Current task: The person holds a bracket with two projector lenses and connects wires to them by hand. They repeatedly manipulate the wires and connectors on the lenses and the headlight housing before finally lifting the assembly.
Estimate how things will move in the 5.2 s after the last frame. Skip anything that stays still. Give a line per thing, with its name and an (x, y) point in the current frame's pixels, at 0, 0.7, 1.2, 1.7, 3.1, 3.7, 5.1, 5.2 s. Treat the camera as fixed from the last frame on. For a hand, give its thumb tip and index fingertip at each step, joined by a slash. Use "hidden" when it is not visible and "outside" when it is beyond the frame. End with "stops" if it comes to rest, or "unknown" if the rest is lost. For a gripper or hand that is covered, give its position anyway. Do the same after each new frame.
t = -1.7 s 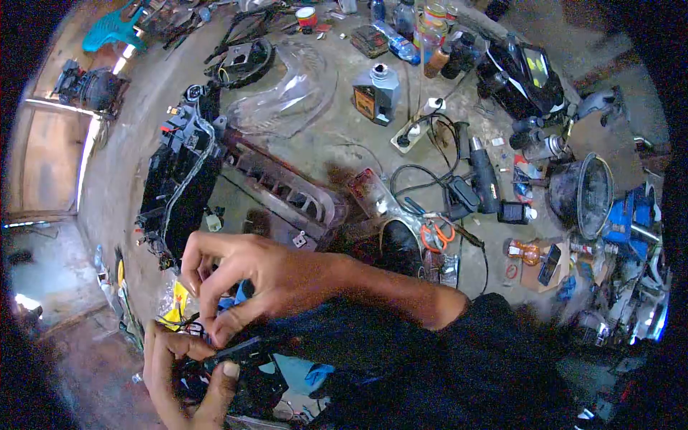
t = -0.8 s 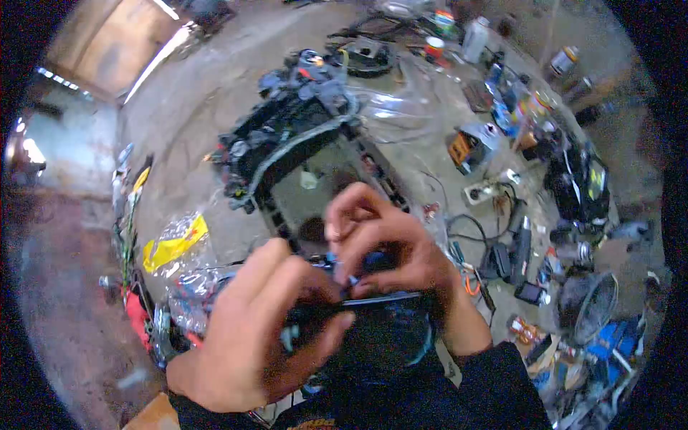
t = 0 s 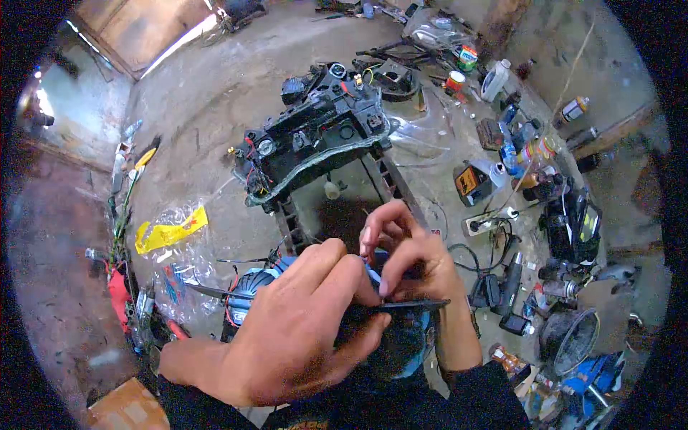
black bracket with two projector lenses: (320, 309) (304, 313) (297, 312) (296, 312) (306, 318) (312, 324) (320, 326) (322, 326)
left hand: (375, 321)/(364, 302) (377, 322)/(363, 290) (374, 323)/(362, 278) (375, 323)/(360, 289) (379, 326)/(345, 309) (379, 334)/(346, 327) (374, 329)/(344, 321) (374, 329)/(344, 321)
right hand: (395, 307)/(378, 288) (389, 300)/(378, 286) (399, 304)/(384, 284) (393, 304)/(380, 286) (395, 314)/(374, 294) (381, 326)/(371, 300) (383, 319)/(371, 301) (381, 320)/(369, 301)

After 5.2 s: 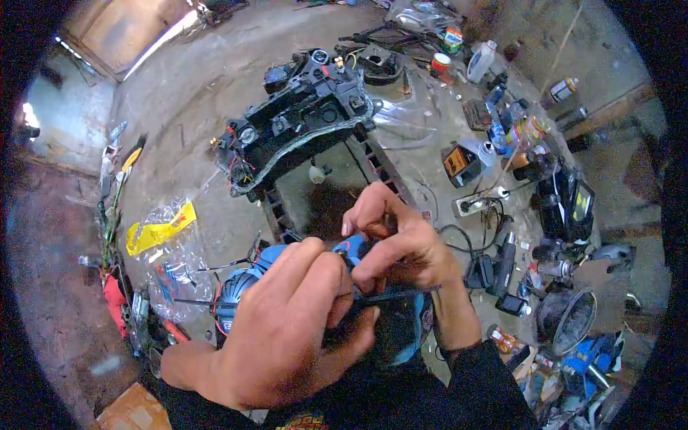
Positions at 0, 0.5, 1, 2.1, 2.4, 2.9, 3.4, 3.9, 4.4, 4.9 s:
black bracket with two projector lenses: (310, 314) (326, 300) (341, 289) (260, 292) (253, 292) (254, 298) (256, 293) (254, 293) (256, 294) (258, 300)
small metal bolt: hidden hidden hidden hidden (527, 186) (294, 305) (289, 295) (285, 297) hidden hidden
left hand: (364, 314)/(330, 306) (358, 300)/(317, 279) (356, 277)/(321, 256) (274, 293)/(276, 269) (266, 298)/(266, 271) (278, 311)/(266, 277) (277, 303)/(268, 270) (277, 300)/(266, 269) (277, 301)/(269, 265) (286, 307)/(260, 282)
right hand: (372, 304)/(357, 285) (478, 193)/(469, 175) (429, 230)/(433, 222) (436, 219)/(439, 213) (539, 193)/(538, 183) (315, 320)/(297, 303) (314, 308)/(286, 290) (308, 307)/(290, 286) (296, 302)/(277, 278) (479, 151)/(479, 108)

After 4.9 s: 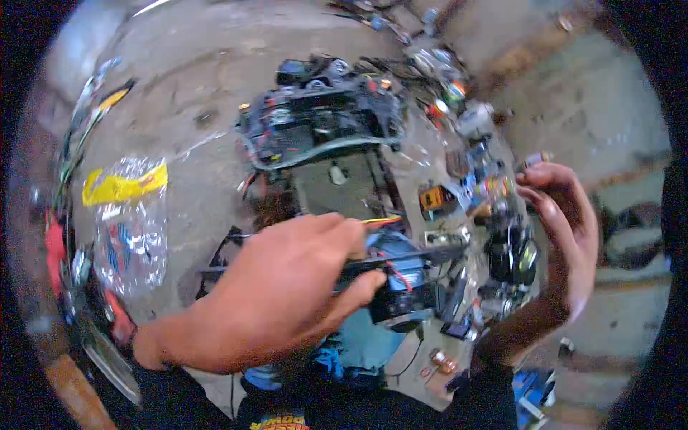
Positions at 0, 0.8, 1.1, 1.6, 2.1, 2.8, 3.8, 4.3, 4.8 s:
black bracket with two projector lenses: (339, 279) (321, 285) (346, 298) (353, 311) (360, 314) (345, 318) (343, 312) (342, 311) (369, 315)
left hand: (373, 287)/(348, 260) (307, 277)/(285, 212) (332, 305)/(325, 236) (352, 320)/(330, 288) (368, 325)/(368, 299) (380, 328)/(366, 305) (379, 325)/(367, 297) (380, 325)/(366, 299) (377, 319)/(364, 304)
right hand: (545, 199)/(536, 177) (396, 251)/(398, 244) (391, 242)/(392, 237) (393, 245)/(394, 239) (452, 208)/(450, 203) (402, 294)/(397, 278) (392, 297)/(382, 285) stops

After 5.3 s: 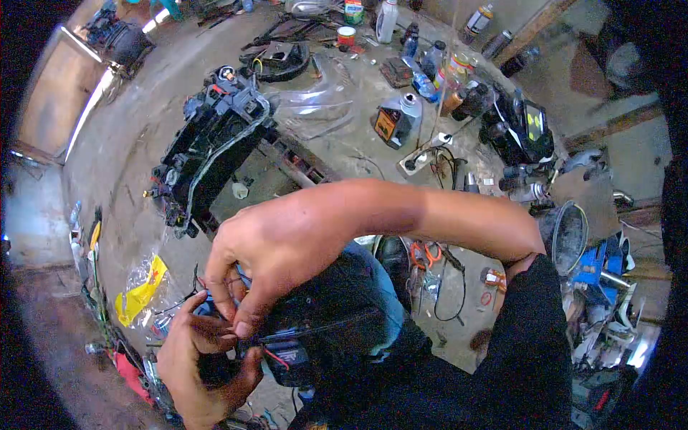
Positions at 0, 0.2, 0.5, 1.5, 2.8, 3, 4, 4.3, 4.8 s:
black bracket with two projector lenses: (247, 346) (249, 345) (247, 343) (243, 344) (221, 349) stops
left hand: (253, 348)/(208, 303) (251, 345)/(206, 310) (249, 345)/(207, 324) (250, 342)/(215, 339) (249, 349)/(216, 335) stops
right hand: (247, 335)/(247, 315) (251, 330)/(251, 311) (250, 325)/(246, 307) (248, 326)/(238, 310) (236, 329)/(223, 310) (246, 329)/(232, 313) (256, 336)/(231, 309) (256, 341)/(230, 309) (267, 340)/(234, 309)

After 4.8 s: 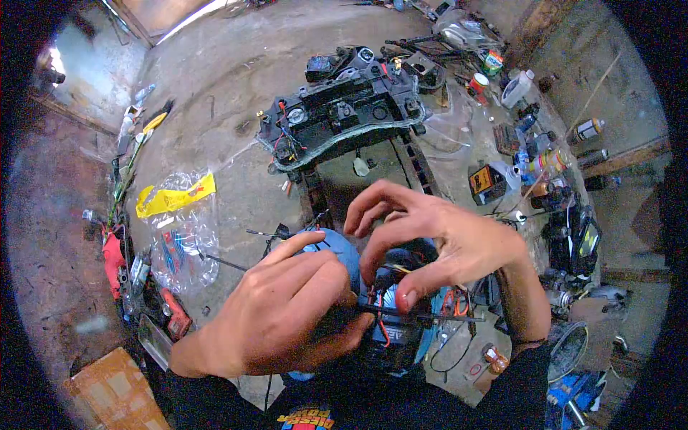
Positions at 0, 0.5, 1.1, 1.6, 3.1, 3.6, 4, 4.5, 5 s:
left hand: (362, 319)/(346, 294) (360, 323)/(345, 297) (362, 316)/(348, 295) (363, 315)/(347, 296) (361, 319)/(351, 294) (361, 323)/(354, 296) (364, 325)/(349, 304) (364, 323)/(347, 300) (352, 313)/(332, 293)
right hand: (397, 317)/(368, 276) (403, 334)/(368, 288) (397, 321)/(364, 289) (394, 320)/(364, 280) (394, 314)/(365, 283) (380, 306)/(367, 285) (379, 307)/(362, 281) (374, 308)/(362, 285) (552, 161)/(529, 112)

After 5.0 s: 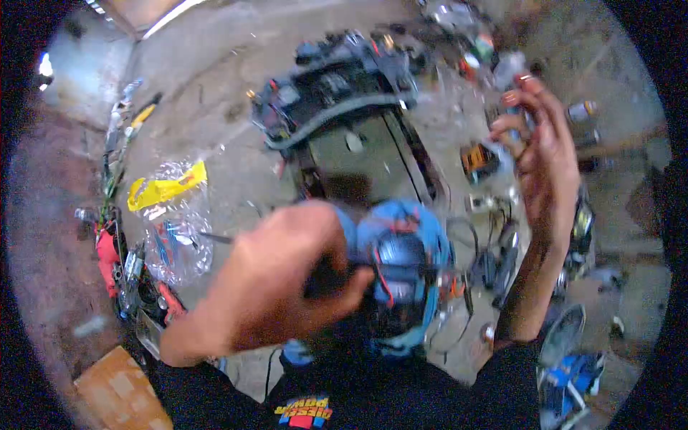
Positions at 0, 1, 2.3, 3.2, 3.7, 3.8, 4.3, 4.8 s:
black bracket with two projector lenses: (339, 274) (191, 170) (199, 127) (107, 139) (204, 151) (202, 152) (213, 170) (279, 196)
blue cloth rag: hidden (446, 402) (493, 274) hidden hidden hidden hidden hidden
left hand: (354, 280)/(332, 257) (111, 154)/(109, 125) (159, 98)/(163, 86) (69, 190)/(75, 168) (142, 155)/(167, 135) (139, 150)/(167, 132) (144, 146)/(177, 122) (218, 139)/(241, 155)
right hand: (546, 122)/(520, 80) (472, 405)/(472, 388) (497, 265)/(494, 264) (400, 283)/(404, 269) (419, 280)/(424, 271) (415, 277)/(420, 270) (395, 269)/(400, 267) (439, 255)/(437, 256)

